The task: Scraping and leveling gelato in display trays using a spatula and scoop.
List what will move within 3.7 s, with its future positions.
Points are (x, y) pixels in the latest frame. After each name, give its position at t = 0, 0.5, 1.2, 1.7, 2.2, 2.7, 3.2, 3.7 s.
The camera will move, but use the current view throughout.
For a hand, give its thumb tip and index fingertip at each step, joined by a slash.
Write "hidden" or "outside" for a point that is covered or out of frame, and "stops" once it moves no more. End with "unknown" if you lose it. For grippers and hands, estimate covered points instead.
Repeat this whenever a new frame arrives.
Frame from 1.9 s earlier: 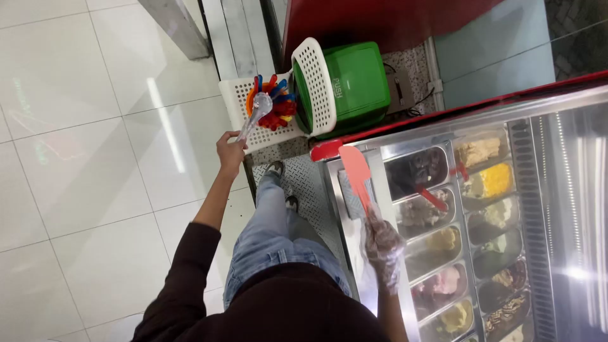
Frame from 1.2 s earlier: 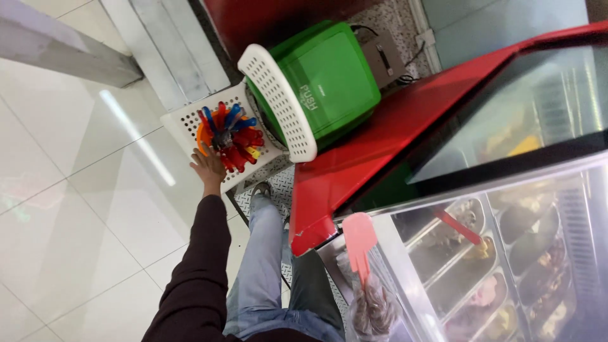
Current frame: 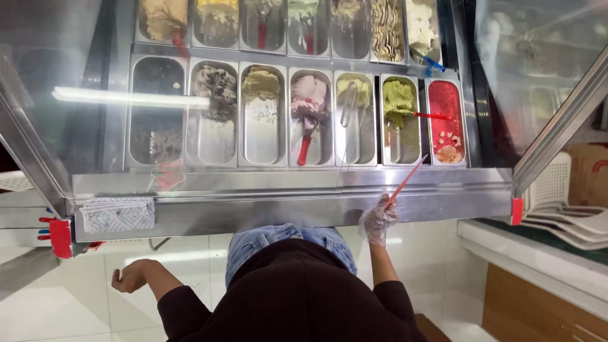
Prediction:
pink spatula: (405, 183) (420, 173) (442, 137) (380, 131) (344, 136) (328, 122) (332, 128) (342, 116)
red-handled metal scoop: (307, 140) (307, 140) (302, 131) (311, 135) (323, 136) stops
left hand: (127, 277)/(113, 268) (195, 118)/(176, 111) (288, 144)/(280, 147) (313, 149)/(303, 158) (324, 153)/(316, 157) (323, 153)/(316, 155) (323, 153)/(317, 155) (315, 139)/(325, 152)
right hand: (387, 196)/(380, 201) (398, 184)/(398, 181) (438, 151)/(434, 161) (394, 137)/(379, 131) (363, 145)/(353, 143) (344, 130)/(337, 129) (349, 136)/(347, 137) (361, 122)/(353, 125)

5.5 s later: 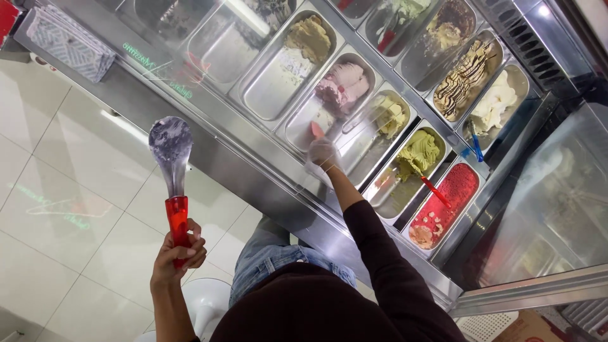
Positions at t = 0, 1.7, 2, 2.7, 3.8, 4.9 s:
pink spatula: (317, 132) (346, 141) (379, 175) (330, 118) (326, 118) (349, 119)
red-handled metal scoop: (176, 195) (164, 186) (204, 173) (200, 193) (191, 177) (139, 186)
left hand: (190, 252)/(195, 236) (196, 236)/(193, 223) (209, 214)/(199, 201) (199, 237)/(190, 222) (182, 220)/(175, 204) (179, 228)/(178, 217)
right hand: (317, 129)/(332, 136) (357, 180)/(354, 164) (401, 214)/(401, 197) (334, 118)/(343, 117) (323, 135)/(327, 130) (348, 149)/(351, 144)

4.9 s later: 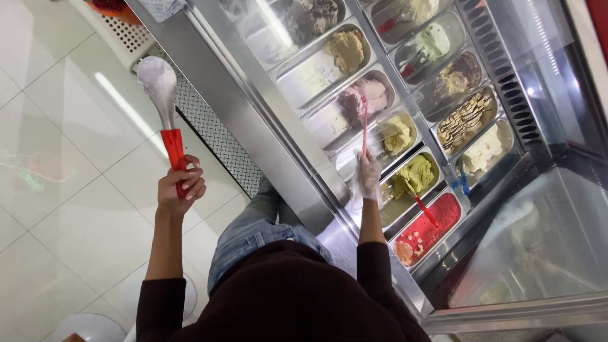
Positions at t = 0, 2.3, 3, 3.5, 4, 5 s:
pink spatula: (365, 128) (370, 168) (320, 133) (322, 136) (314, 144) (317, 130)
left hand: (194, 179)/(195, 169) (127, 107)/(122, 107) (201, 105)/(185, 112) (203, 111)/(185, 118) (207, 111)/(191, 118) (220, 105)/(201, 111)
right hand: (358, 155)/(360, 152) (346, 187)/(352, 178) (310, 145)/(315, 139) (300, 135)/(304, 129) (297, 136)/(298, 125) (325, 129)/(324, 142)

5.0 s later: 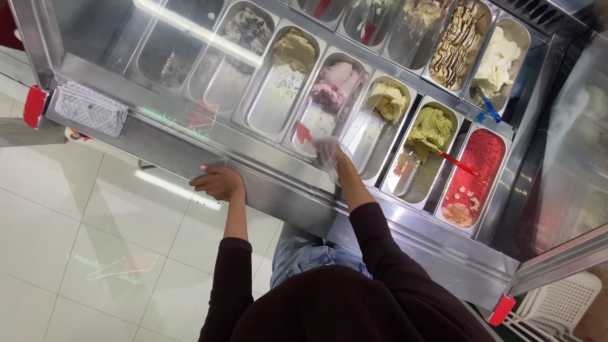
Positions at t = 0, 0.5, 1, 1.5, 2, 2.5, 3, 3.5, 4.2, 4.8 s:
pink spatula: (306, 135) (327, 125) (338, 119) (351, 111) (345, 109) (338, 131) (357, 162) (356, 163) (388, 134) (392, 129)
right hand: (313, 129)/(318, 144) (316, 140)/(321, 136) (336, 122)/(337, 112) (362, 128)/(364, 134) (358, 130)/(361, 126) (351, 148)/(354, 162) (369, 185)/(374, 180) (370, 182)/(372, 177) (377, 116)/(377, 104) (401, 104)/(401, 99)

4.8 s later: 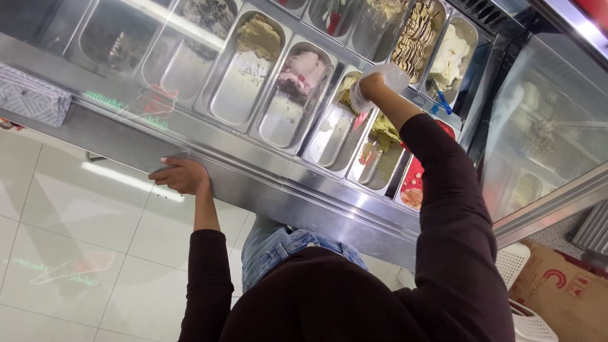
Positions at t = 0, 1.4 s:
pink spatula: (359, 119) (350, 128)
right hand: (367, 94)/(367, 89) (370, 140)/(375, 130)

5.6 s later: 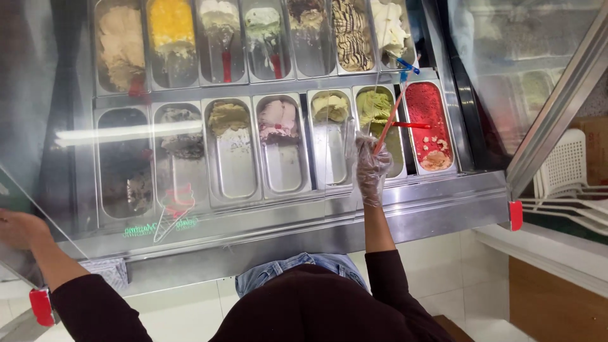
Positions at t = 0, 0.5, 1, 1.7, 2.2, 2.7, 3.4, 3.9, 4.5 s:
pink spatula: (389, 123) (462, 153) (459, 144) (181, 126) (173, 118) (187, 122) (183, 124) (188, 126) (144, 99)
red-handled metal scoop: (137, 84) (137, 84) (137, 84) (137, 84) (146, 81) (115, 73) (112, 80) (125, 75) (123, 96)
clear sliding display door: (190, 157) (206, 155) (306, 142) (309, 109) stops
left hand: (0, 210)/outside (23, 202)/(33, 202) (162, 176)/(173, 181) (150, 121)/(147, 122) (166, 91)/(162, 85) (111, 78)/(112, 82) (113, 87)/(110, 85) (132, 86)/(130, 85) (129, 115)/(120, 108)
right hand: (363, 143)/(362, 144) (425, 171)/(418, 180) (432, 173)/(425, 187) (189, 172)/(182, 174) (179, 156)/(177, 151) (193, 158)/(193, 150) (190, 156)/(189, 149) (197, 155)/(197, 149) (158, 110)/(159, 106)

